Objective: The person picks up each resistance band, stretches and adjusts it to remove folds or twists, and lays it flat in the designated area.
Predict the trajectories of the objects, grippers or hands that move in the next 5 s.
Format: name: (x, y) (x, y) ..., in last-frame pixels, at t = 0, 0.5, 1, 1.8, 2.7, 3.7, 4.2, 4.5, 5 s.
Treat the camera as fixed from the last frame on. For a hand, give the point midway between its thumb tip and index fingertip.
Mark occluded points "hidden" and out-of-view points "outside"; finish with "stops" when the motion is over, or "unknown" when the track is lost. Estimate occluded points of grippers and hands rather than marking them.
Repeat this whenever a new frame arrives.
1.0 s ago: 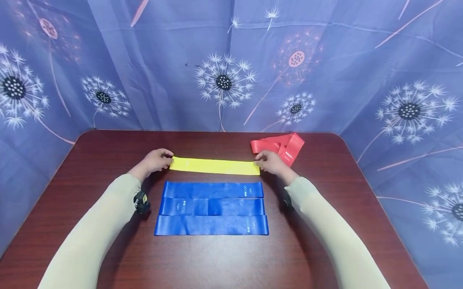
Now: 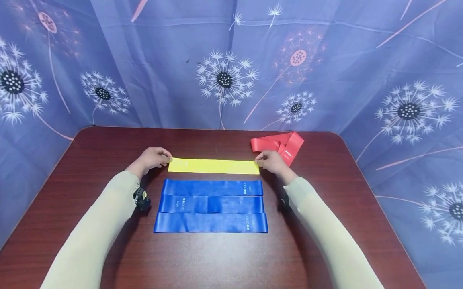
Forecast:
left hand: (174, 159) (173, 161) (174, 165) (174, 167) (174, 162) (196, 150) (207, 149) (214, 150) (224, 146)
right hand: (258, 162) (258, 164) (258, 165) (258, 169) (264, 162) (284, 156) (284, 161) (284, 164) (287, 147)

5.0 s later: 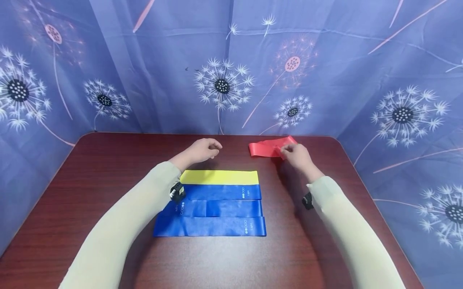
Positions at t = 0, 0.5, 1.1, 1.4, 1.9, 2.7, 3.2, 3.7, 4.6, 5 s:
red resistance band: (275, 147) (271, 145) (253, 144) (248, 146) (243, 150) (233, 155) (232, 154) (229, 153) (222, 152) (220, 152)
left hand: (222, 150) (229, 142) (242, 133) (240, 130) (236, 132) (212, 144) (206, 143) (203, 142) (195, 145) (190, 144)
right hand: (284, 151) (280, 134) (260, 128) (254, 128) (240, 133) (249, 141) (264, 142) (265, 148) (261, 146) (260, 148)

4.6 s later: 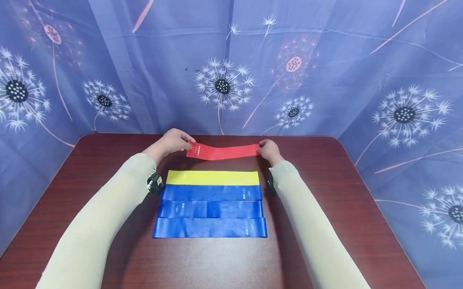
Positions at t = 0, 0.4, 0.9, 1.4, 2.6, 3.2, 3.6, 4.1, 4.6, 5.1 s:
red resistance band: (223, 153) (220, 153) (218, 155) (217, 159) (214, 162) stops
left hand: (195, 146) (190, 145) (184, 146) (181, 149) (177, 155) (175, 156) stops
right hand: (262, 147) (261, 148) (262, 152) (261, 156) (259, 159) stops

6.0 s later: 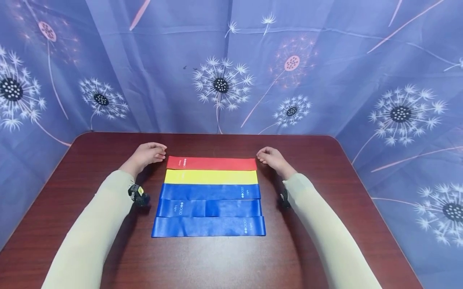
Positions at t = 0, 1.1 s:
left hand: (167, 149) (148, 162)
right hand: (260, 155) (277, 163)

